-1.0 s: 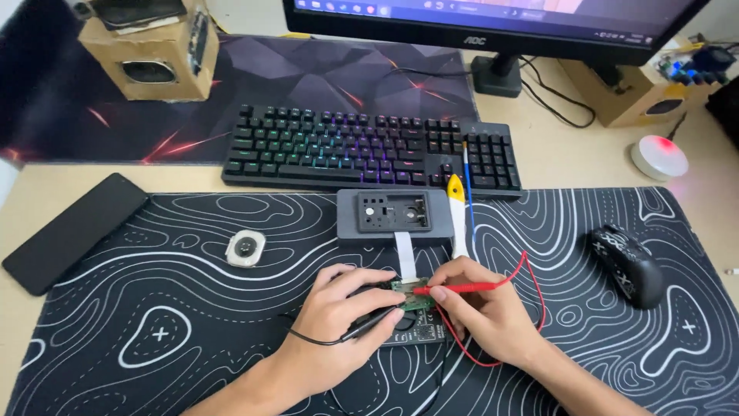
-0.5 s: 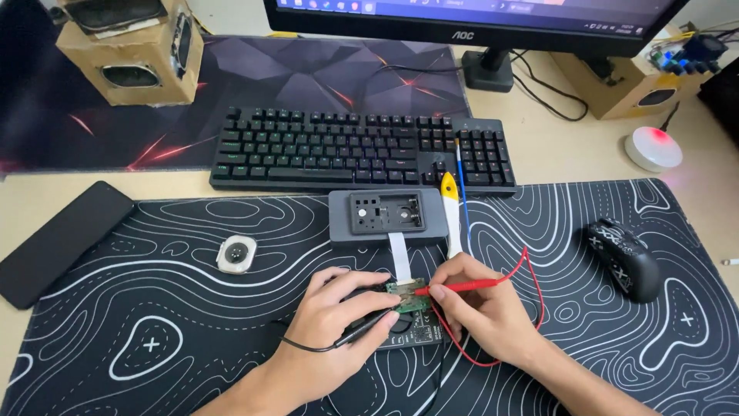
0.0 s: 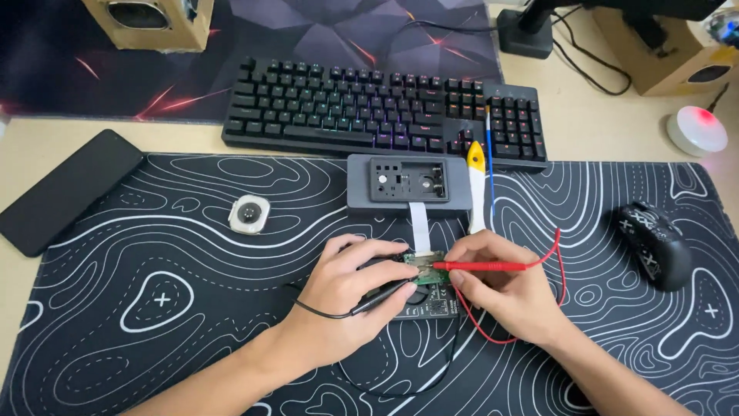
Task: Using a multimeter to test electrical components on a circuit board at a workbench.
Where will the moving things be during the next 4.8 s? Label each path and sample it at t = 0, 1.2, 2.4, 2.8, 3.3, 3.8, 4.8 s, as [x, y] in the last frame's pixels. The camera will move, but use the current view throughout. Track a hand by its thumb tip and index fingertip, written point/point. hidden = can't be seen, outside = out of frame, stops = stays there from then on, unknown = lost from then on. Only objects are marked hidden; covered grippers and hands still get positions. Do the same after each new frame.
right hand: [453, 276]/[447, 263] [458, 264]/[452, 262] [454, 260]/[449, 269] [451, 262]/[444, 270] [453, 263]/[447, 272] [455, 264]/[448, 267] [452, 269]/[445, 271]

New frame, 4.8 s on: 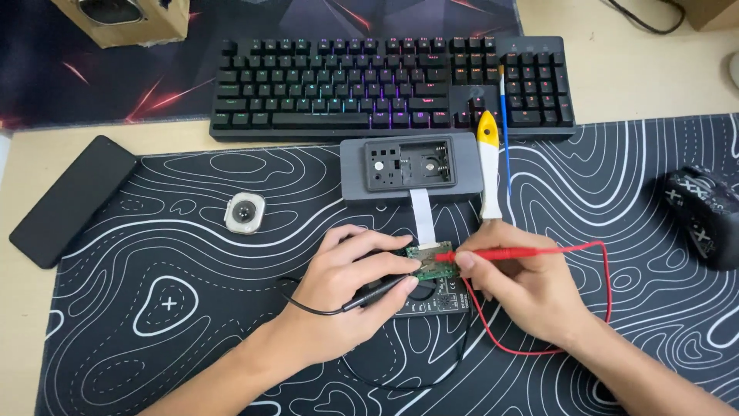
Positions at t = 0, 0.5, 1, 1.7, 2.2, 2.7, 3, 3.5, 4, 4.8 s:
red multimeter probe: [487, 254] [489, 258] [486, 262] [489, 265] [484, 271] [487, 267] [486, 253] [499, 257] [497, 256] [484, 255]
right hand: [462, 259]/[454, 261] [464, 262]/[460, 264] [460, 266]/[453, 262] [463, 266]/[458, 268] [458, 275]/[452, 266] [462, 270]/[455, 262] [457, 254]/[459, 267] [468, 256]/[470, 250] [469, 253]/[470, 256] [455, 258]/[456, 254]

